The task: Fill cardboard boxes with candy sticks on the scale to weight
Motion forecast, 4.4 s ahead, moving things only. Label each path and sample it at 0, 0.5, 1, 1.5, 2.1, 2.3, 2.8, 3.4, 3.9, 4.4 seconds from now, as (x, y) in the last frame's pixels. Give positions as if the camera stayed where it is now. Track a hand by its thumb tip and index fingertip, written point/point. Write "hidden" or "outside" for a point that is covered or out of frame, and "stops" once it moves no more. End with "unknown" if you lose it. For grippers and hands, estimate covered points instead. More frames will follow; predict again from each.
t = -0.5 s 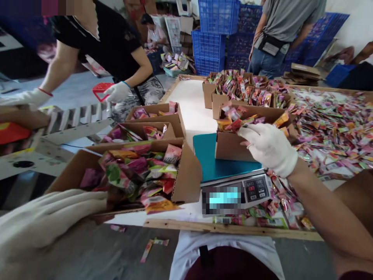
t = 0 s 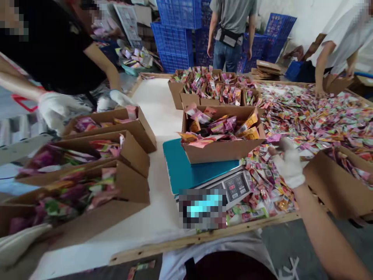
bunch of pink candy sticks: hidden hidden (242, 109) (223, 125) (223, 125) (223, 125) (223, 125) (223, 125) (223, 125) hidden
orange candy stick: hidden hidden hidden hidden hidden hidden (242, 105) (253, 114) (253, 114) hidden
orange and white candy stick: hidden hidden hidden hidden hidden hidden hidden hidden (263, 198) (235, 123)

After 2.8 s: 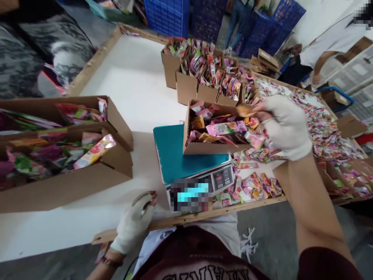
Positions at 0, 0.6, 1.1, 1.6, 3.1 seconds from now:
orange and white candy stick: hidden hidden (241, 190) (242, 131) hidden
left hand: (154, 201)/(154, 198) (154, 205)/(151, 205) (153, 205)/(149, 203) (151, 207)/(150, 203) (229, 149)/(230, 145)
right hand: (264, 115)/(258, 112) (240, 185)/(241, 174) (245, 178)/(243, 180) (277, 95)/(269, 82) (273, 145)/(265, 138)

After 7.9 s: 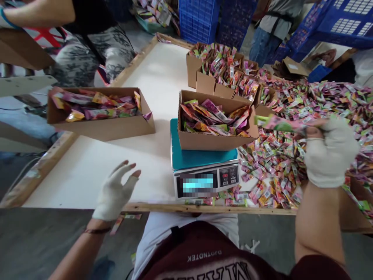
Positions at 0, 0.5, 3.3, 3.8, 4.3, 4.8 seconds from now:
cardboard box of candy sticks: (217, 121) (217, 121) (102, 134) (107, 107) (103, 126) (115, 111)
bunch of pink and white candy sticks: hidden hidden (249, 168) (274, 153) (243, 117) (282, 114)
left hand: (138, 167)/(136, 162) (214, 143)/(219, 127) (130, 147)/(122, 135) (136, 129)/(125, 111) (130, 140)/(129, 138) (134, 124)/(133, 110)
right hand: (306, 131)/(302, 128) (258, 172)/(255, 167) (251, 160)/(254, 154) (279, 153)/(275, 148) (256, 117)/(245, 103) (286, 111)/(304, 67)

